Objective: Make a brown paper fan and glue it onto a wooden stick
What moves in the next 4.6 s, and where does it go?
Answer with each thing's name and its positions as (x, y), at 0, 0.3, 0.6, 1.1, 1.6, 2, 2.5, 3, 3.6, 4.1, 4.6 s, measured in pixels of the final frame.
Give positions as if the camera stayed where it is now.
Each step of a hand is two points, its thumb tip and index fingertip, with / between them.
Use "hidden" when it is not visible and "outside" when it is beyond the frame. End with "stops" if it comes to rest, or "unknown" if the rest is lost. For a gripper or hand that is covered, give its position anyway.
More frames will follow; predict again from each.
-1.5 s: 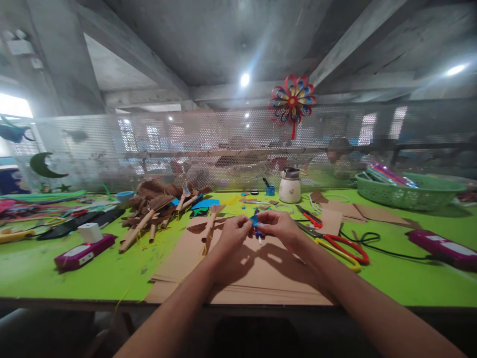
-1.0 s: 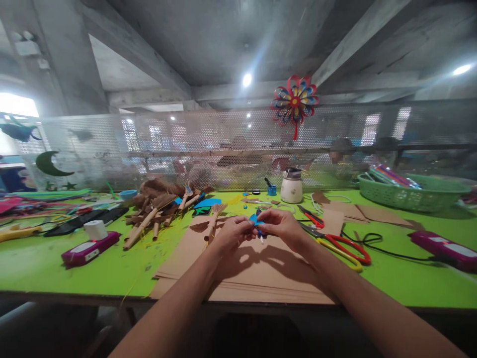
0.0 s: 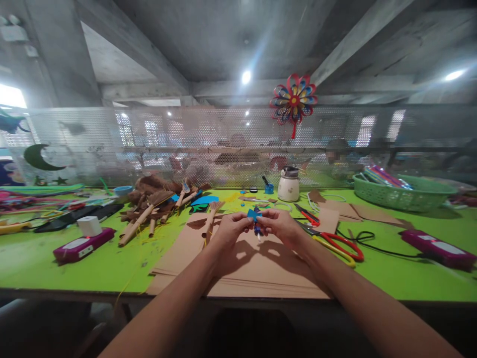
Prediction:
large blue paper star: (253, 215) (253, 216) (252, 218) (256, 228) stops
left hand: (254, 220)/(253, 226) (254, 220)/(252, 226) (257, 222)/(257, 225) (254, 218)/(261, 227) (256, 218)/(261, 225) (257, 222)/(263, 225) (256, 223)/(255, 228) (257, 228)/(258, 227) (253, 222)/(252, 228) (251, 219)/(256, 221) (253, 221)/(255, 227)
right hand: (258, 220)/(258, 219) (258, 219)/(260, 222) (257, 221)/(260, 226) (258, 225)/(263, 227) (266, 214)/(263, 220) (260, 220)/(259, 223) (257, 229)/(255, 219) (261, 224)/(259, 214) (260, 229)/(254, 213) (259, 229)/(254, 216) (261, 221)/(262, 226)

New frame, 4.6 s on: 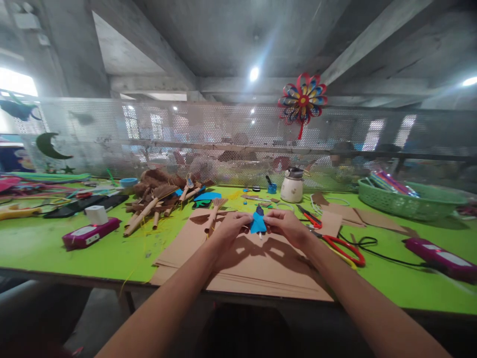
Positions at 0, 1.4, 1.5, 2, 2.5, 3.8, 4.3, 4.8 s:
large blue paper star: (258, 224) (259, 225) (260, 226) (261, 225) (261, 225) (264, 223) (258, 243) (259, 253)
brown pleated paper fan with handle and yellow string: (212, 215) (212, 215) (212, 215) (212, 215) (212, 215) hidden (212, 218) (221, 202)
left hand: (256, 219)/(258, 226) (257, 224)/(260, 222) (257, 225)/(260, 223) (258, 225)/(262, 222) (260, 227)/(261, 226) (232, 199)/(232, 199) (218, 223)/(214, 228) (221, 215)/(217, 220)
right hand: (265, 220)/(265, 224) (264, 224)/(266, 228) (264, 224)/(266, 228) (264, 227)/(265, 231) (264, 226)/(265, 230) (265, 222)/(268, 226) (261, 244)/(258, 238) (260, 226)/(263, 231)

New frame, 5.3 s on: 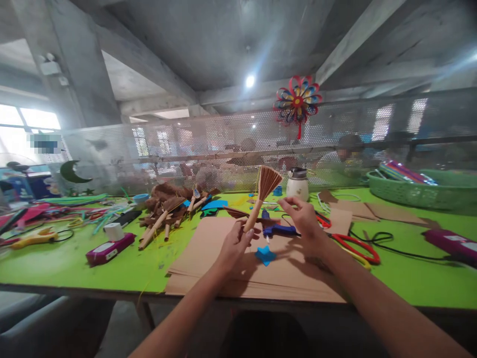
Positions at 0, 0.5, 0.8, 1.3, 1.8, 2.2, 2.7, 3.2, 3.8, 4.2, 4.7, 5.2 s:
brown pleated paper fan with handle and yellow string: (257, 207) (275, 210) (275, 210) (274, 213) (272, 212) (271, 212) (244, 197) (250, 195) (248, 194) (244, 199) (243, 203) (242, 203)
left hand: (254, 230)/(253, 224) (272, 236)/(270, 231) (271, 229)/(272, 238) (270, 234)/(271, 243) (272, 233)/(270, 239) (271, 230)/(269, 239) (246, 214)/(255, 219) (253, 218)/(261, 218) (258, 213)/(260, 211) (250, 216)/(254, 214) (248, 217)/(251, 213) (246, 216)/(249, 213)
right hand: (281, 201)/(281, 205) (275, 213)/(272, 213) (276, 211)/(271, 214) (275, 214)/(271, 218) (271, 212)/(269, 216) (272, 209)/(269, 214) (271, 212)/(270, 217) (256, 241)/(247, 236) (257, 226)/(255, 229) (260, 225)/(260, 233) (267, 226)/(259, 222) (264, 242)/(255, 243)

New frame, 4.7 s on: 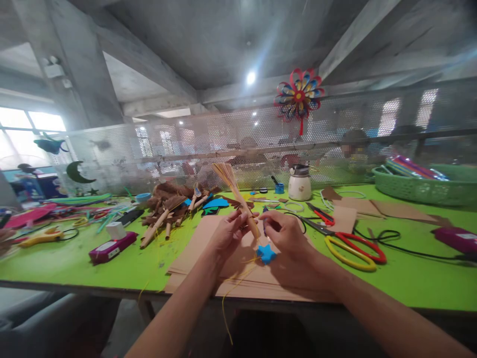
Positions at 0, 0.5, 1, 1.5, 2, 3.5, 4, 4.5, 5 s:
right hand: (267, 225)/(259, 221) (263, 241)/(255, 242) (265, 243)/(259, 245) (262, 228)/(260, 230) (267, 246)/(258, 244) unknown

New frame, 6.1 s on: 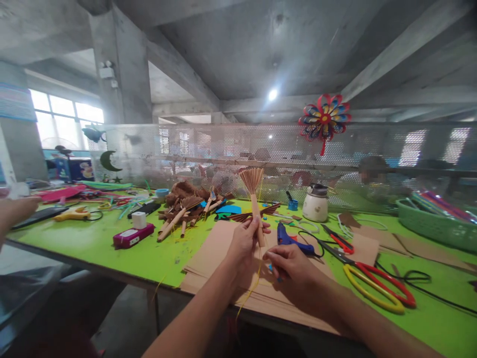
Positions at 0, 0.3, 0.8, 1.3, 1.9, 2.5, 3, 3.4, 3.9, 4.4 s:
brown pleated paper fan with handle and yellow string: (255, 205) (253, 207) (254, 207) (253, 203) (256, 203) (257, 202) (262, 202) (274, 200) (260, 199) (251, 206)
left hand: (260, 217)/(264, 224) (259, 218)/(261, 222) (258, 217)/(259, 221) (256, 209)/(257, 212) (258, 209)/(260, 211) (260, 211)/(262, 215) (266, 212)/(269, 217) (280, 219)/(283, 224) (268, 218)/(270, 221) (257, 218)/(258, 219)

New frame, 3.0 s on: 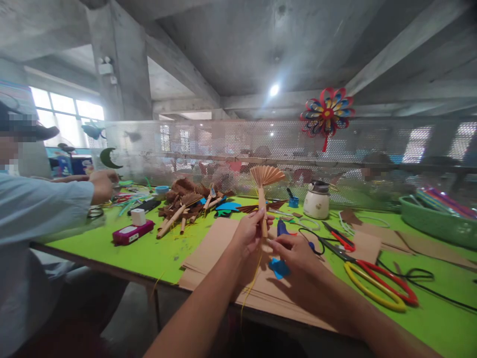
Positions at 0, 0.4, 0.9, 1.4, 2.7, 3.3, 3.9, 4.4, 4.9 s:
brown pleated paper fan with handle and yellow string: (262, 199) (273, 196) (259, 196) (250, 203) (256, 197) (263, 190) (283, 193) (285, 195) (285, 199)
left hand: (266, 209)/(269, 214) (279, 216)/(282, 221) (267, 215)/(269, 218) (256, 215)/(257, 216) (264, 212)/(267, 215) (269, 214)/(271, 215) (273, 222)/(272, 223) (267, 227)/(272, 224) (270, 228)/(275, 225)

